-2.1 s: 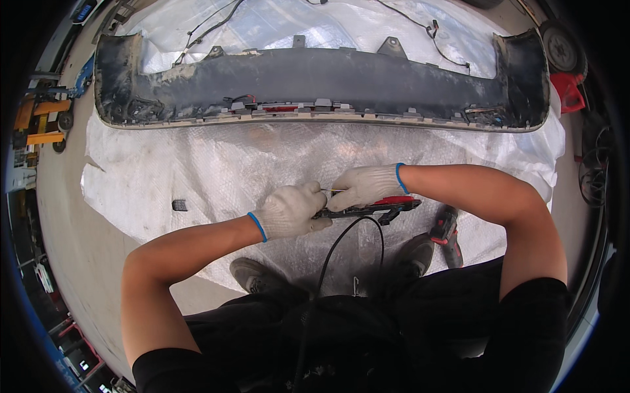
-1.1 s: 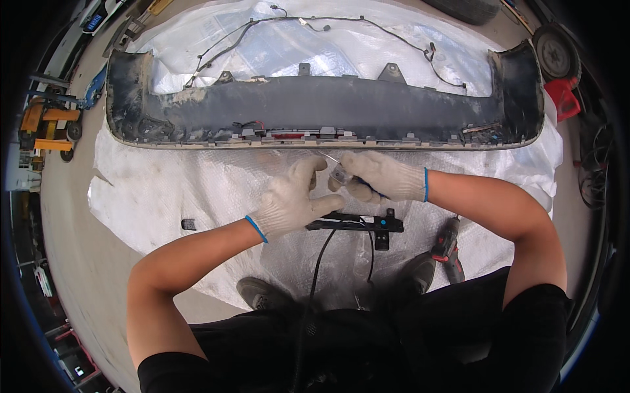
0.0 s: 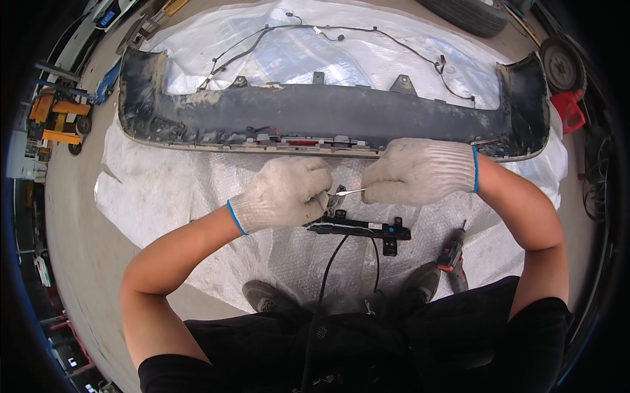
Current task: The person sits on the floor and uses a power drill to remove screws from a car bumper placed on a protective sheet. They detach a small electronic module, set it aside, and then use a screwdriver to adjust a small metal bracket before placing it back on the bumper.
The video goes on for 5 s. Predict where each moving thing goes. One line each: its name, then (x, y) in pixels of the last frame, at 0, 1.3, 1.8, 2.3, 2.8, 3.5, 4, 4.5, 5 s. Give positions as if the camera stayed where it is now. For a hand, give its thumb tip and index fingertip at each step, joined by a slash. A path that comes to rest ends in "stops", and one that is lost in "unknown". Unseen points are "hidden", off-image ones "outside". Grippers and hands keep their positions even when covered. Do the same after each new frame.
small flat screwdriver: (358, 191) (357, 198) (356, 184) (357, 200) (350, 213) (335, 189) (343, 175) (339, 163) (335, 145)
small grey metal bracket: (332, 200) (331, 201) (319, 193) (327, 208) (328, 221) (317, 193) (324, 183) (321, 171) (333, 185)
left hand: (313, 199)/(318, 189) (311, 200)/(315, 191) (305, 193)/(308, 185) (309, 203)/(314, 194) (316, 211)/(322, 201) (313, 188)/(312, 181) (318, 187)/(318, 174) (320, 184)/(324, 161) (329, 199)/(327, 188)
right hand: (371, 195)/(384, 193) (374, 208)/(375, 215) (374, 196)/(376, 202) (372, 204)/(382, 209) (374, 222)/(379, 231) (349, 204)/(363, 207) (362, 181)/(378, 173) (357, 177)/(341, 152) (352, 165)/(332, 133)

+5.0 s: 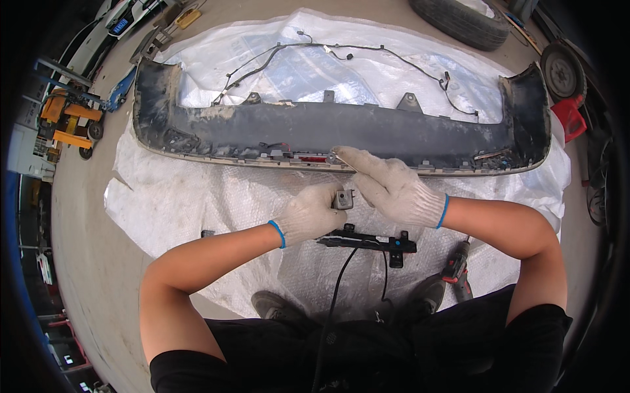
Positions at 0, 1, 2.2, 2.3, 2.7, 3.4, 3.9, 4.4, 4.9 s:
small flat screwdriver: (345, 162) (358, 188) (348, 196) (346, 209) (351, 203) (350, 198) (350, 203) (346, 206) (394, 204)
small grey metal bracket: (343, 199) (317, 204) (338, 200) (342, 202) (345, 194) (347, 190) (345, 198) (353, 200) (361, 202)
left hand: (339, 213)/(336, 203) (327, 184)/(336, 196) (331, 172)/(358, 193) (332, 168)/(359, 188) (333, 162)/(360, 181) (332, 160)/(360, 175) (333, 162)/(356, 176) (334, 164)/(357, 181) (332, 205)/(333, 214)
right hand: (361, 180)/(342, 151) (362, 195)/(363, 191) (342, 206)/(359, 190) (342, 221)/(367, 198) (348, 211)/(364, 193) (353, 207)/(359, 181) (346, 208)/(358, 188) (349, 210)/(356, 198) (396, 202)/(386, 200)

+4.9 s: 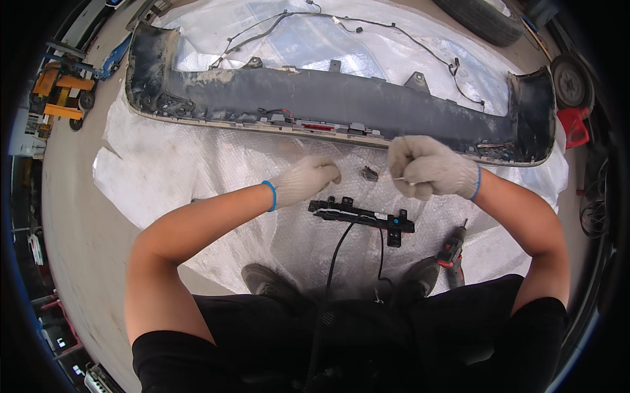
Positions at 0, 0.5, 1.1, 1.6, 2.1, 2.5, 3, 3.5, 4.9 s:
black and red bumper light module: (363, 217) (363, 217) (354, 218) (401, 212) (463, 173) (465, 78) outside stops
small flat screwdriver: (404, 179) (420, 207) hidden hidden (538, 181) (488, 97) (366, 3) (334, 69) hidden
small dark metal clip bracket: (197, 203) (197, 203) (197, 203) (197, 203) (179, 224) hidden hidden hidden hidden
left hand: (334, 175)/(333, 185) (363, 175)/(353, 175) (182, 295)/(182, 304) (188, 201)/(186, 206) (176, 229)/(176, 233) (191, 310)/(196, 315) (146, 203)/(166, 193) (267, 233)/(269, 219) (267, 237)/(270, 234)
right hand: (406, 176)/(395, 174) (418, 217)/(411, 221) (402, 240)/(394, 219) (440, 220)/(441, 223) (518, 197)/(509, 195) (508, 71)/(505, 70) (344, 17)/(340, 22) (327, 86)/(322, 95) (452, 259)/(459, 253)

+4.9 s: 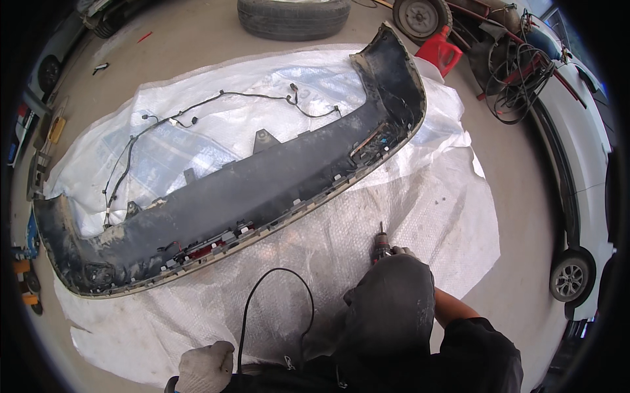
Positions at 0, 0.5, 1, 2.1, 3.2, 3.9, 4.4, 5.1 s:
left hand: (221, 363)/(222, 358) (228, 367)/(228, 361) (239, 372)/(232, 361) outside unknown
right hand: (392, 259)/(396, 249) (395, 265)/(399, 253) (396, 278)/(400, 265) unknown

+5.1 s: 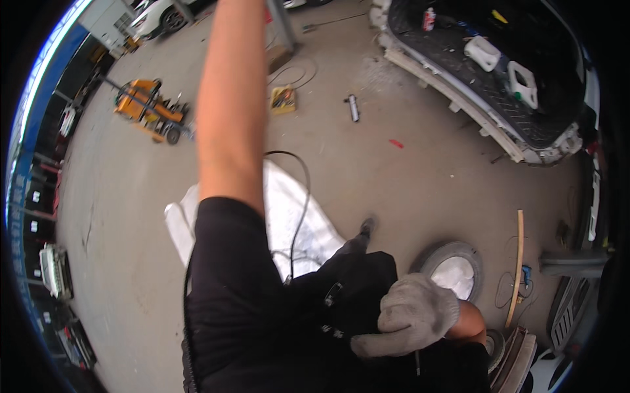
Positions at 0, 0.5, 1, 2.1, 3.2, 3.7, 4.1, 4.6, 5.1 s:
small flat screwdriver: (417, 360) hidden hidden (509, 103) (444, 222) hidden hidden hidden hidden
left hand: outside (387, 178)/(386, 184) (362, 167)/(355, 170) (380, 106)/(380, 107) (421, 98)/(420, 99) (473, 141)/(470, 141) (500, 185)/(496, 184) (512, 230)/(509, 229) (516, 243)/(515, 241)
right hand: (375, 335)/(352, 340) (423, 167)/(419, 132) (419, 129)/(413, 131) (507, 99)/(507, 94) (453, 221)/(444, 222) (417, 220)/(413, 220) (441, 196)/(435, 190) (450, 178)/(444, 177) (434, 163)/(427, 167)

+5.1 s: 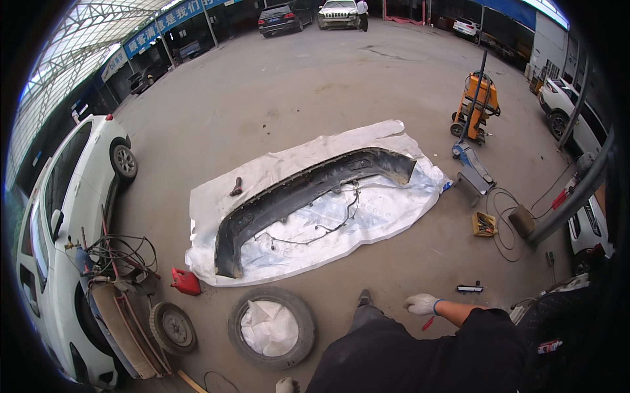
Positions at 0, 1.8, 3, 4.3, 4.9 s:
left hand: (284, 390)/(286, 392) (432, 142)/(427, 149) (452, 168)/(449, 166) (467, 147)/(465, 150) (508, 146)/(508, 148)
right hand: (410, 308)/(407, 306) (497, 134)/(497, 130) (487, 235)/(483, 237) (468, 228)/(464, 235) (508, 184)/(505, 188)

